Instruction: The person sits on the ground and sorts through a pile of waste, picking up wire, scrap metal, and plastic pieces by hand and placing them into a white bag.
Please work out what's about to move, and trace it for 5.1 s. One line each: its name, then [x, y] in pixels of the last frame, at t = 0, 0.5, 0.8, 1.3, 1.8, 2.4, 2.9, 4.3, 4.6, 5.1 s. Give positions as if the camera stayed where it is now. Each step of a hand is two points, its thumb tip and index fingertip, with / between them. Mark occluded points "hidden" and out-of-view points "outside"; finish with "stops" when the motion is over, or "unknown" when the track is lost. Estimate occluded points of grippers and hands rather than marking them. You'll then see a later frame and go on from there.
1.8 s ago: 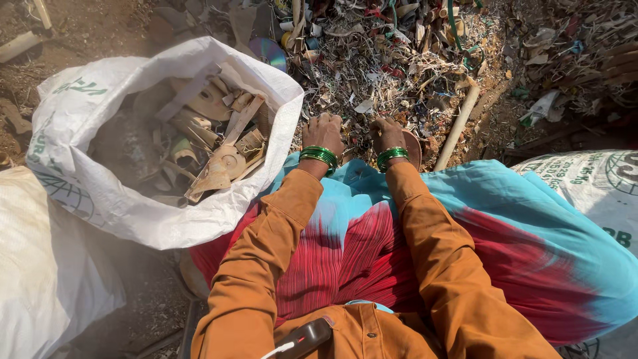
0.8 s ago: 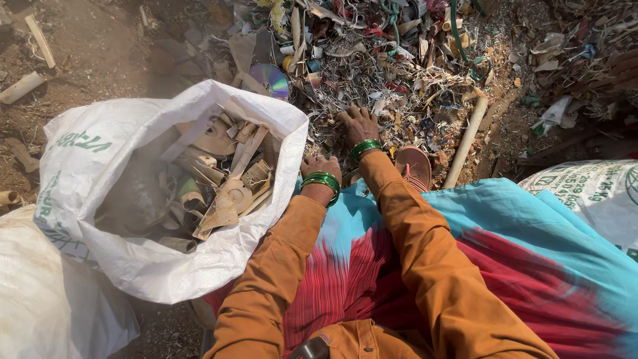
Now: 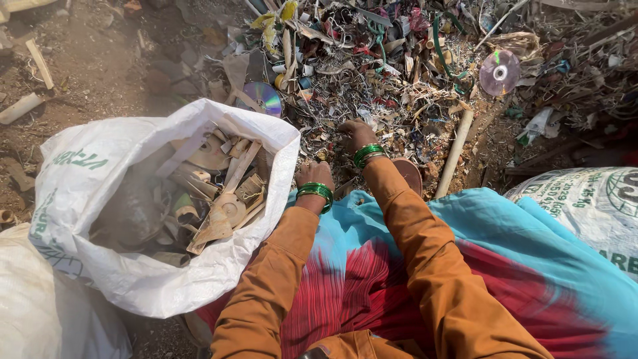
left hand: [327, 177]/[324, 171] [335, 164]/[328, 150] [344, 150]/[336, 138] [337, 166]/[345, 165] [354, 185]/[352, 187] [337, 173]/[340, 168] [319, 150]/[313, 141] [326, 142]/[331, 137] stops
right hand: [344, 139]/[338, 126] [369, 112]/[366, 111] [348, 149]/[343, 130] [349, 124]/[353, 118] [336, 118]/[340, 111] [338, 110]/[341, 108] [327, 141]/[332, 133] [354, 173]/[371, 164] [311, 188]/[309, 179] [342, 178]/[340, 173]

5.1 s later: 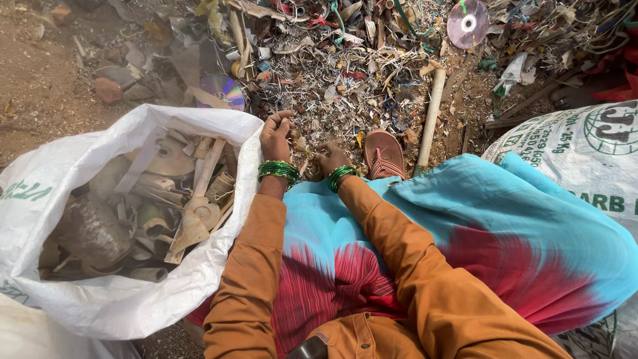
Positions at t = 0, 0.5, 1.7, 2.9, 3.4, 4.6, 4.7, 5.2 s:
left hand: [286, 120]/[290, 115] [288, 121]/[291, 115] [296, 121]/[300, 114] [299, 121]/[303, 115] [298, 123]/[302, 117] [320, 164]/[316, 169] [321, 169]/[315, 171] [325, 163]/[318, 168]
right hand: [315, 157]/[313, 153] [333, 139]/[336, 137] [313, 141]/[321, 117] [366, 130]/[369, 130] [324, 125]/[317, 110] [273, 102]/[267, 75] [280, 105]/[272, 80] [297, 98]/[291, 90]

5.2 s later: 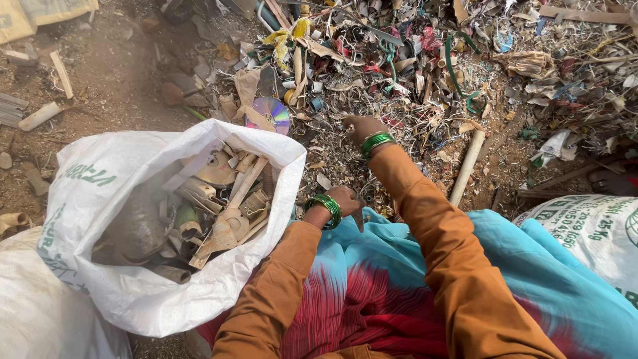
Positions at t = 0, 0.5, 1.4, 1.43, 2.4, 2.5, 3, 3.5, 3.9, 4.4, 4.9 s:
flat brown plastic shard: [358, 216] [360, 201] [342, 181] [341, 183] [299, 183] [260, 165] hidden hidden hidden hidden hidden
small grey pipe piece: hidden [365, 111] [342, 135] [342, 129] hidden hidden hidden hidden hidden hidden hidden
left hand: [364, 204]/[354, 206] [361, 187]/[351, 191] [327, 156]/[343, 160] [327, 159]/[342, 160] [286, 161]/[290, 159] [244, 147]/[245, 141] [241, 147]/[229, 127] [276, 183]/[274, 166] [242, 188]/[241, 170] [226, 188]/[227, 173] [311, 202]/[312, 184]
right hand: [349, 137]/[344, 129] [354, 127]/[351, 119] [336, 156]/[343, 149] [338, 152]/[344, 143] [298, 158]/[304, 154] [293, 125]/[303, 129] [260, 147]/[256, 122] [291, 142]/[275, 103] [324, 134]/[306, 97] [357, 120]/[338, 80] [407, 108]/[401, 63]

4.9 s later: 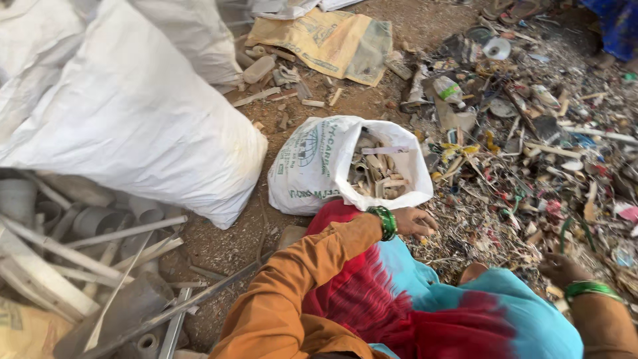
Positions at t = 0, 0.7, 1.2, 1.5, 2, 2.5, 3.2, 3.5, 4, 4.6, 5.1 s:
left hand: [432, 232]/[435, 228] [337, 217]/[348, 209] [290, 205]/[301, 198] [309, 191]/[317, 185] [415, 250]/[422, 242] [384, 261]/[392, 253] [362, 274]/[371, 265] [349, 264]/[357, 256] [353, 260]/[362, 252] [337, 253]/[346, 245] [328, 240]/[338, 231]
right hand: [533, 230]/[543, 205] [479, 332]/[486, 326] [484, 289]/[491, 282] [516, 316]/[522, 308] [529, 354]/[532, 345] outside outside outside outside/[516, 358] outside/[538, 352] [574, 309]/[563, 308]

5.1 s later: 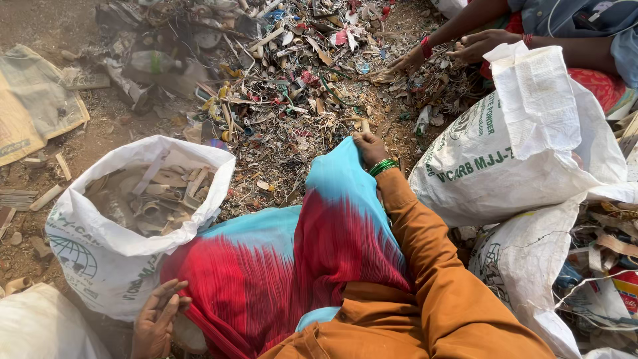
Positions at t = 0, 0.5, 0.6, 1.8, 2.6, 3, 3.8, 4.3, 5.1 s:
left hand: [175, 299]/[176, 281] [180, 297]/[182, 281] [183, 298]/[184, 281] [187, 310]/[189, 294] [229, 248]/[228, 233] [297, 189]/[299, 182] [302, 182]/[301, 178] [292, 177]/[290, 173] [287, 170]/[285, 165]
right hand: [354, 134]/[352, 139] [365, 176]/[367, 180] [357, 196]/[360, 197] [354, 209]/[358, 203] [355, 195]/[356, 197] [357, 139]/[357, 142] [336, 162]/[319, 161] [341, 129]/[340, 127] [352, 154]/[354, 131]

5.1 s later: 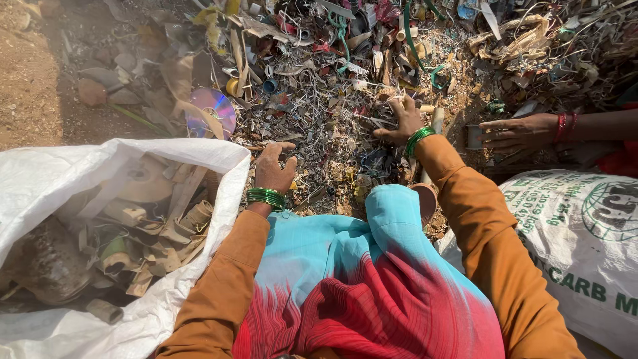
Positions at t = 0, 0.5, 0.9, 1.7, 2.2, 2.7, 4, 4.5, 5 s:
teal rope scrap: [343, 42] [343, 42] [343, 42] [343, 42] [322, 90] [320, 81] hidden hidden hidden
tangle of thin wire scraps: [389, 102] [370, 138] [358, 132] hidden hidden hidden hidden hidden hidden
left hand: [292, 159]/[291, 149] [293, 158]/[292, 148] [292, 159]/[291, 148] [264, 146]/[249, 126] [265, 142]/[250, 123] [266, 144]/[253, 125] [266, 141]/[260, 126] stops
right hand: [381, 133]/[392, 99] [374, 173]/[361, 152] [364, 148]/[356, 137] [351, 117]/[337, 95] [329, 153]/[320, 145] [297, 132]/[279, 123] [323, 162]/[309, 150] [314, 134]/[296, 125] [377, 72]/[378, 57]

